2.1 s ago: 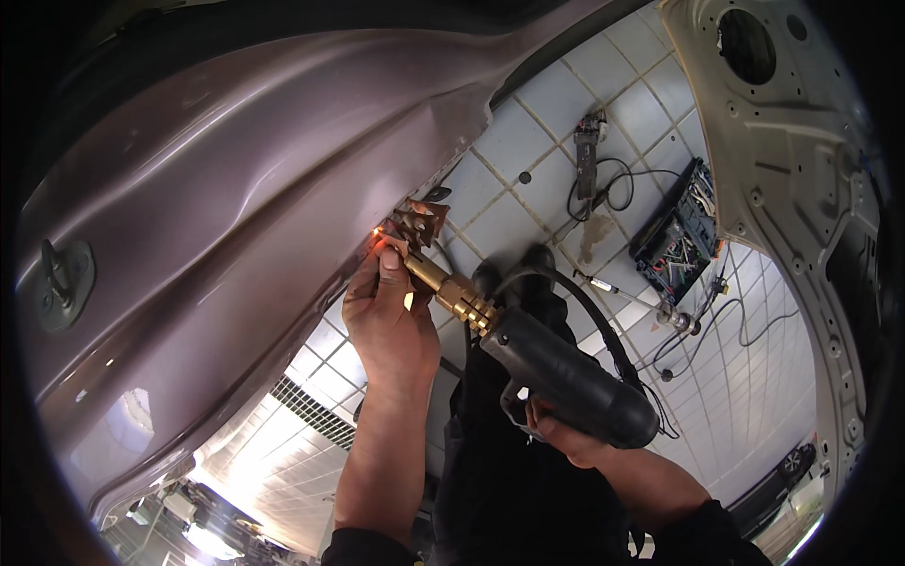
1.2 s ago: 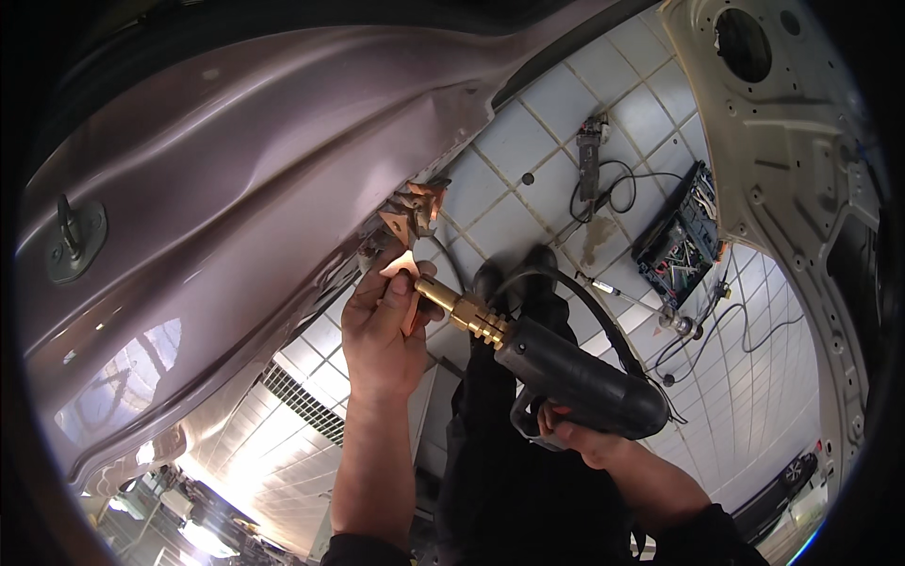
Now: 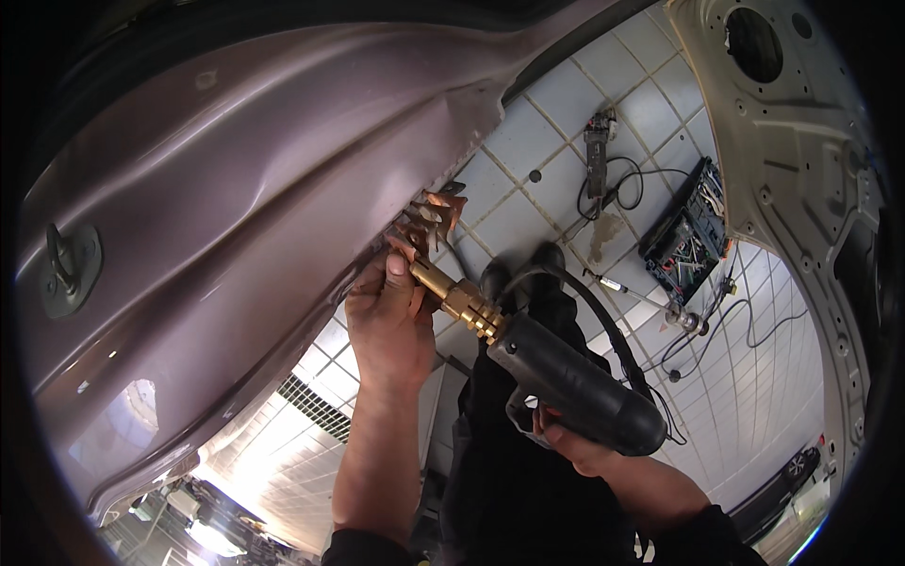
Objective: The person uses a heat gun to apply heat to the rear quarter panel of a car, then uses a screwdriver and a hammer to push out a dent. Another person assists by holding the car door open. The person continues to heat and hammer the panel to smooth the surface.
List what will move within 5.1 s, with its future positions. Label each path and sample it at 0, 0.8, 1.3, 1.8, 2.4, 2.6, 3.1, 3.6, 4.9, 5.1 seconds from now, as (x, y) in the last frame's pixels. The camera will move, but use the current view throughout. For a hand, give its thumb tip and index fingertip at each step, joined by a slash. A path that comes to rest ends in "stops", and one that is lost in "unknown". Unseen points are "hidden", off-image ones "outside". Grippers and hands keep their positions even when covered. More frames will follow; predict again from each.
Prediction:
black spot welding gun with brass tip: (554, 371) (556, 370) (608, 391) (601, 237) (586, 206) stops
bunch of spare triangular copper tabs: (417, 299) (419, 298) (426, 289) (512, 334) (503, 233) (507, 244) (529, 245) stops
long screwdriver with orange and black handle: (731, 248) (731, 248) (731, 248) (731, 248) (731, 248) (731, 248) (731, 248) (686, 312) (694, 525) (576, 559)
steel slide hammer: (649, 300) (649, 300) (649, 300) (649, 300) (649, 300) (649, 300) (649, 300) (649, 300) (673, 392) (682, 403)
left hand: (389, 260)/(411, 248) (396, 259)/(415, 240) (392, 246)/(412, 242) (509, 322)/(512, 314) (501, 236)/(499, 232) (509, 245)/(505, 242) (551, 287)/(548, 277) (649, 340)/(653, 332) (677, 445)/(672, 438) (569, 477)/(554, 464)
right hand: (546, 432)/(542, 419) (549, 433)/(546, 419) (590, 437)/(582, 417) (588, 263)/(598, 263) (658, 320)/(658, 317) (674, 391)/(674, 389) (695, 323)/(701, 318) (671, 343)/(668, 337) (674, 441)/(674, 437) (677, 416)/(675, 430)

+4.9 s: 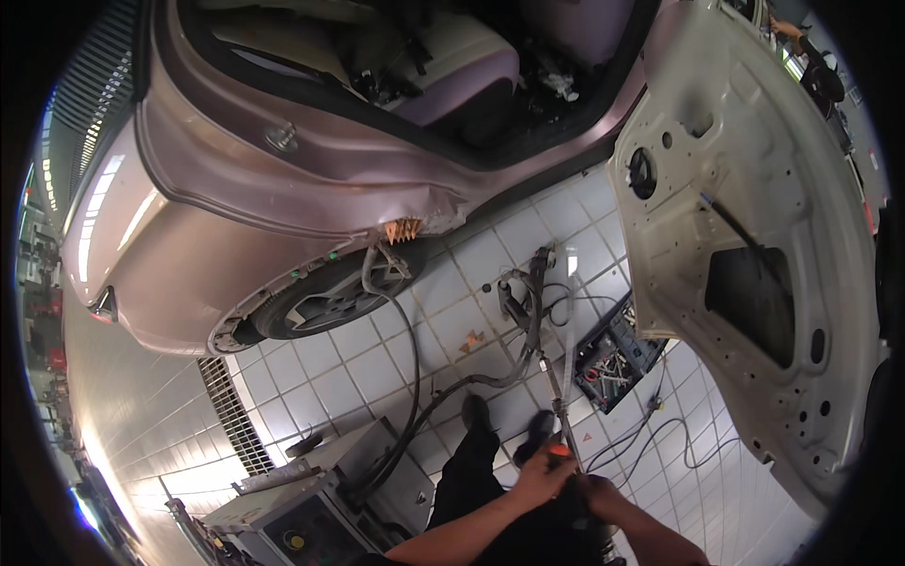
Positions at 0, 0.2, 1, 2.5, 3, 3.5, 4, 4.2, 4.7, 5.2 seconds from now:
long screwdriver with orange and black handle: (560, 450) (437, 444) (273, 393) (258, 402) (194, 325) (197, 297) (206, 289) (211, 289) (231, 271) (288, 258)
steel slide hammer: (566, 424) (576, 440) (571, 441) (558, 456) (501, 414) (452, 401) (450, 430) (448, 430) (440, 438) (441, 441)
left hand: (568, 465)/(565, 463) (456, 456)/(446, 450) (277, 407)/(271, 401) (269, 421)/(265, 401) (187, 347)/(192, 323) (188, 314)/(197, 290) (198, 307)/(204, 280) (201, 301)/(206, 279) (219, 285)/(224, 262) (275, 269)/(273, 247)
right hand: (574, 484)/(578, 488) (578, 463)/(579, 482) (564, 466)/(571, 475) (565, 498)/(568, 499) (517, 443)/(525, 451) (489, 413)/(493, 426) (493, 414)/(499, 429) (490, 413)/(497, 427) (483, 414)/(491, 427) (479, 415)/(487, 427)

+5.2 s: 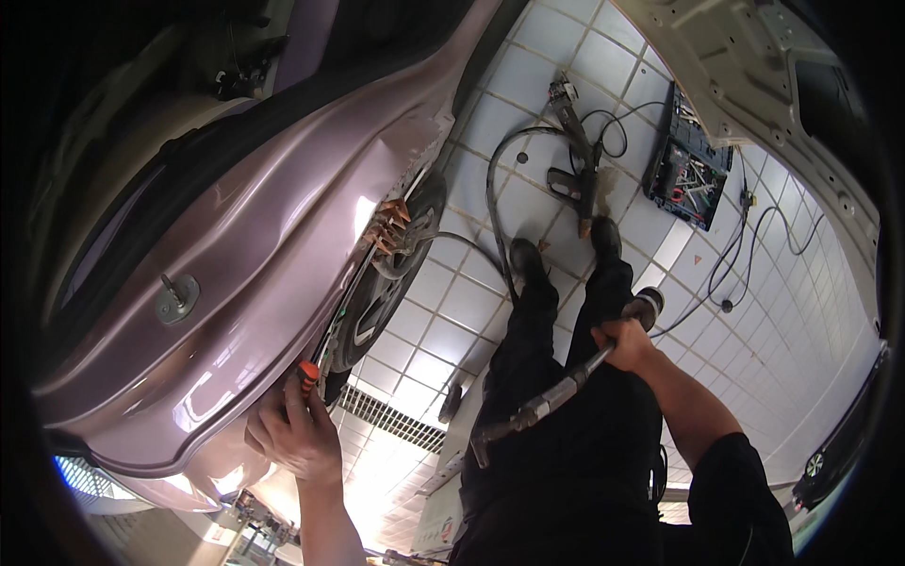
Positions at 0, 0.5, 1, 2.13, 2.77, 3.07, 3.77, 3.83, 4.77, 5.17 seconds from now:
long screwdriver with orange and black handle: (307, 376) (295, 401) stops
steel slide hammer: (571, 382) (540, 381) (552, 500) (559, 321) (548, 319) (549, 317) (550, 318) (550, 317) (542, 297) (611, 333)
left hand: (307, 390)/(286, 379) (552, 412)/(528, 366) (631, 550)/(629, 537) (486, 279)/(513, 270) (455, 273)/(476, 264) (451, 271)/(471, 262) (455, 272)/(474, 263) (455, 271)/(474, 262) (469, 256)/(484, 260) (551, 286)/(559, 294)
right hand: (595, 335)/(609, 343) (586, 352)/(595, 351) (678, 383)/(675, 343) (682, 422)/(685, 401) (673, 413)/(672, 382) (672, 409)/(672, 378) (671, 405)/(673, 375) (672, 405)/(674, 375) (649, 378)/(659, 355) (705, 411)/(709, 389)

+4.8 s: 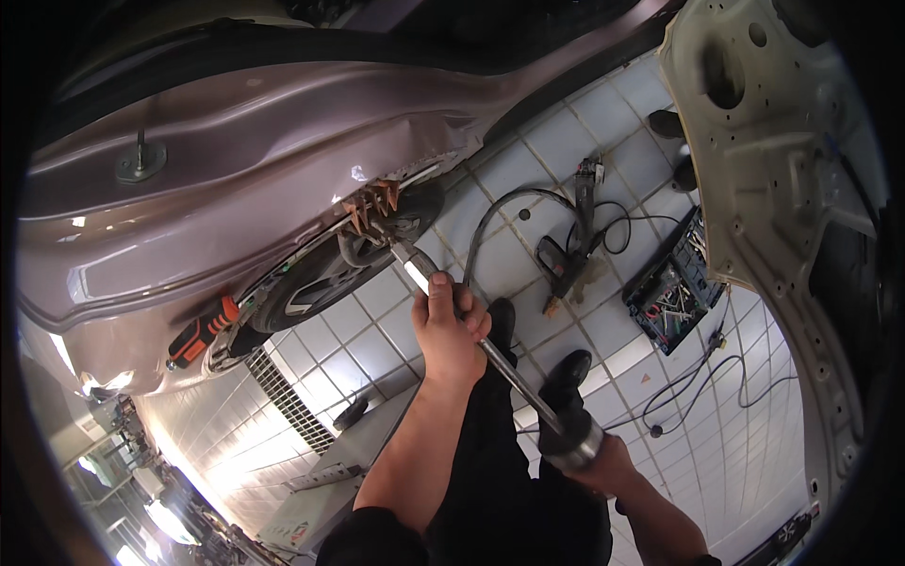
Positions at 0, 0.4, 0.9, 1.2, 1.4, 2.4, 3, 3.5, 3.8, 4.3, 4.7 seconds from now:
steel slide hammer: (489, 350) (547, 411) (569, 405) (578, 392) (619, 399) (613, 318) (600, 330) stops
grey primer car door: (792, 226) (792, 226) (792, 226) (792, 226) (792, 226) (792, 226) (792, 226) (813, 208) (805, 207) (670, 263) (524, 130)
left hand: (436, 275)/(450, 286) (502, 343)/(507, 354) (521, 329)/(527, 336) (532, 355)/(526, 356) (505, 427)/(496, 421) (517, 481)/(516, 479) (506, 447)/(501, 439) (485, 484)/(480, 474) (481, 479)/(474, 469) unknown
right hand: (562, 471)/(580, 452) (605, 520)/(616, 502) (608, 504)/(620, 486) (611, 485)/(627, 471) (617, 459)/(626, 450) (612, 393)/(616, 394) (738, 470)/(735, 465) unknown

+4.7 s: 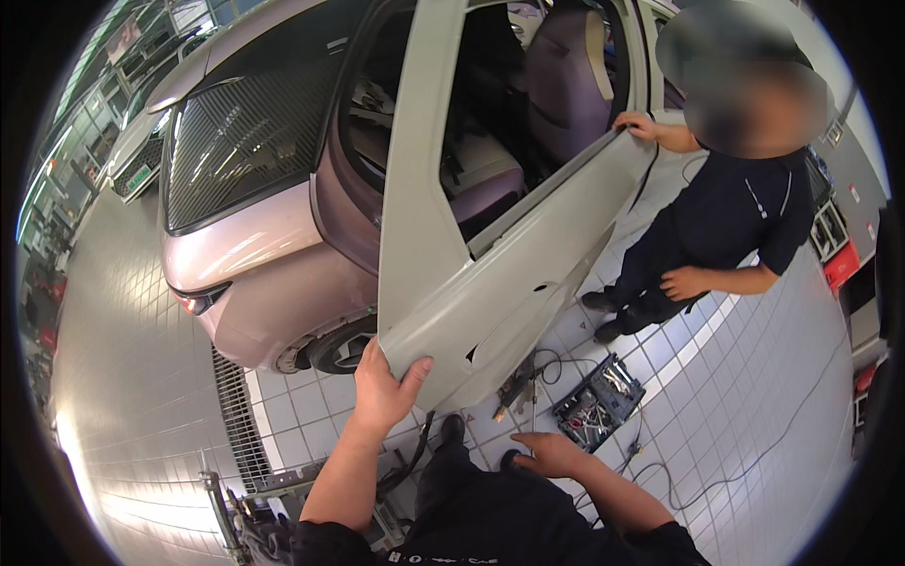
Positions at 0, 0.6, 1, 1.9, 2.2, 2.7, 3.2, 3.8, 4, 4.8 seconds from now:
grey primer car door: (502, 283) (505, 189) stops
left hand: (428, 359)/(405, 332) (377, 328)/(368, 320) (397, 466)/(392, 462) (418, 416)/(410, 411) (466, 397)/(457, 388) (485, 425)/(476, 413) (487, 428)/(477, 420) (545, 537)/(541, 538) (563, 520)/(559, 521) (664, 536)/(653, 537)
right hand: (519, 462)/(515, 438) (514, 449)/(519, 429) (530, 463)/(536, 450) (564, 461)/(564, 465) (578, 456)/(578, 457) (577, 478)/(571, 482) (595, 469)/(593, 470) (680, 461)/(677, 455) (689, 480)/(687, 477) (722, 498)/(722, 498)

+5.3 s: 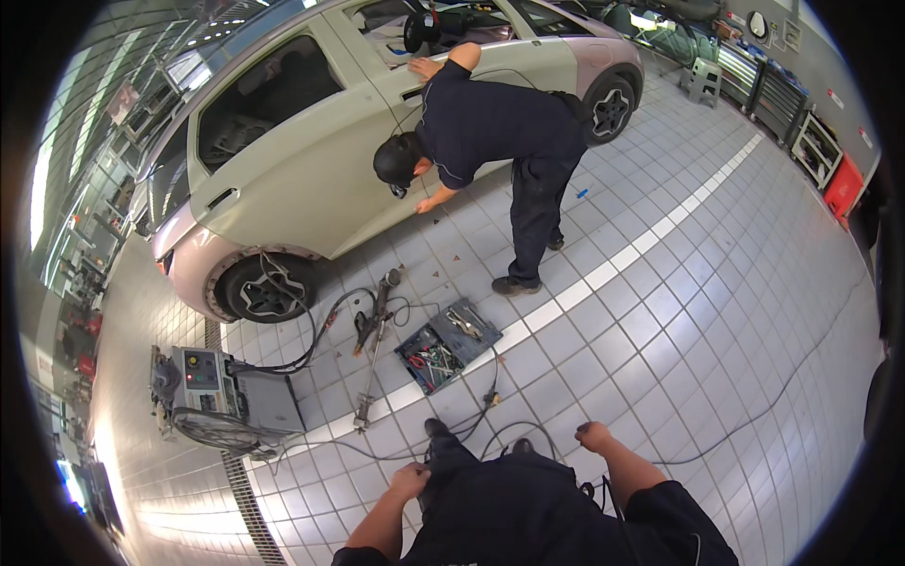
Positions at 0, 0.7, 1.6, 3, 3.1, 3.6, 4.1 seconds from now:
left hand: (431, 472)/(427, 470) (423, 480)/(421, 479) (359, 476)/(362, 477) (267, 361)/(269, 362) (264, 356)/(267, 358) (203, 235)/(201, 226) (235, 175)/(235, 166)
right hand: (579, 437)/(580, 433) (577, 447)/(583, 448) (489, 427)/(497, 419) (327, 279)/(334, 274) (325, 266)/(333, 260) (273, 236)/(279, 231) (292, 127)/(295, 120)

